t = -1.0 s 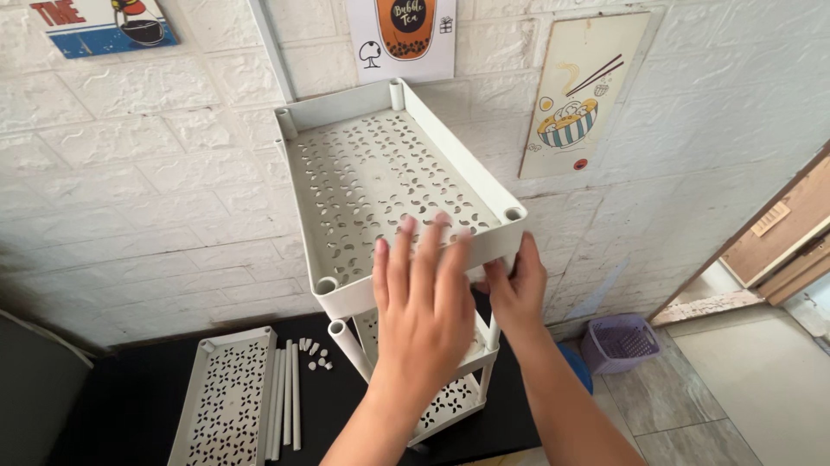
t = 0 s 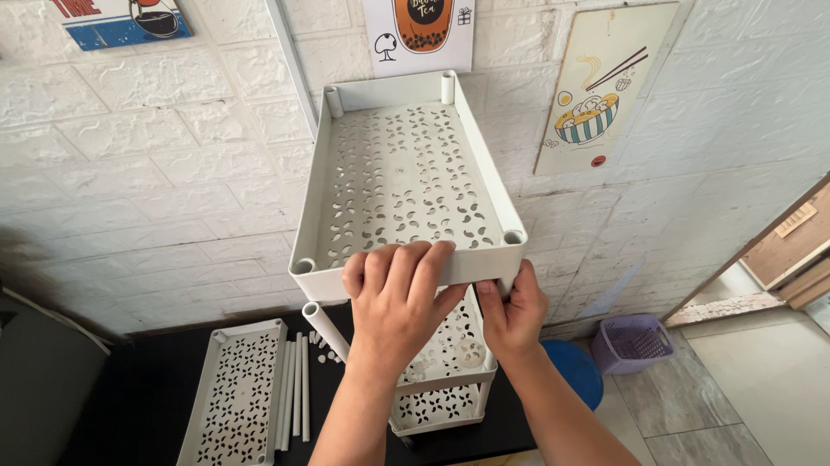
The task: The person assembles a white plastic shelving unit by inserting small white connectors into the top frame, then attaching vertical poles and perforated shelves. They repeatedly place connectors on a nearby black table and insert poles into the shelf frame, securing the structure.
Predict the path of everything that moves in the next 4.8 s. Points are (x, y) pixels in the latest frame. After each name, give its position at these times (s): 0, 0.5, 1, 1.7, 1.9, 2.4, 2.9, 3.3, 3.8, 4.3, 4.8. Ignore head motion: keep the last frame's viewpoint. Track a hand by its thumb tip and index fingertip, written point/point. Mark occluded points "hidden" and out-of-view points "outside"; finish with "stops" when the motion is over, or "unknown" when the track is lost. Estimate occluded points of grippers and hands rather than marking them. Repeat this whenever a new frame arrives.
white perforated shelf tray: (399, 181) (397, 184) (460, 193) (437, 181) (435, 163) (429, 154) (422, 160) (424, 156) (427, 157) (432, 156) (491, 99)
white tiered shelving unit with poles: (438, 343) (433, 347) (472, 311) (442, 301) (422, 289) (447, 280) (425, 287) (417, 280) stops
left hand: (461, 272)/(440, 243) (454, 271)/(425, 248) (404, 295)/(387, 254) (396, 267)/(335, 244) (335, 228)/(283, 198) (437, 249)/(456, 222) (525, 195)/(514, 148) (526, 191)/(511, 154) (537, 190)/(530, 154) (550, 182)/(554, 147) (600, 145)/(578, 101)
right hand: (485, 276)/(491, 274) (496, 294)/(491, 299) (433, 351)/(425, 330) (482, 211)/(495, 181) (458, 210)/(457, 175) (511, 206)/(564, 184) (559, 189)/(563, 187) (554, 189)/(557, 194) (560, 190)/(562, 194) (567, 191)/(568, 193) (571, 189)/(569, 197)

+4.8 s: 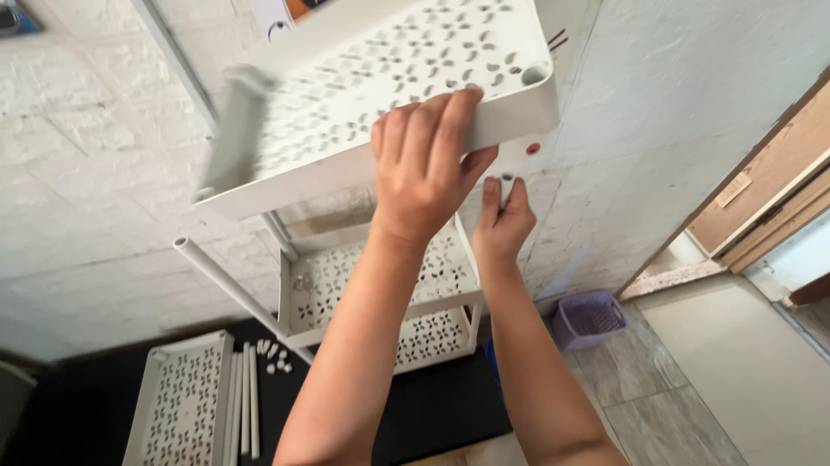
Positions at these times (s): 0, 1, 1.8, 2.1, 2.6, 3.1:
white perforated shelf tray: (383, 93) (393, 216) (251, 428) outside (121, 455) (135, 423)
white tiered shelving unit with poles: (363, 282) (400, 277) stops
left hand: (497, 138)/(466, 93) (375, 321)/(377, 333) outside outside outside outside
right hand: (492, 181)/(493, 189) (535, 260)/(509, 232) outside outside outside (173, 464)/outside

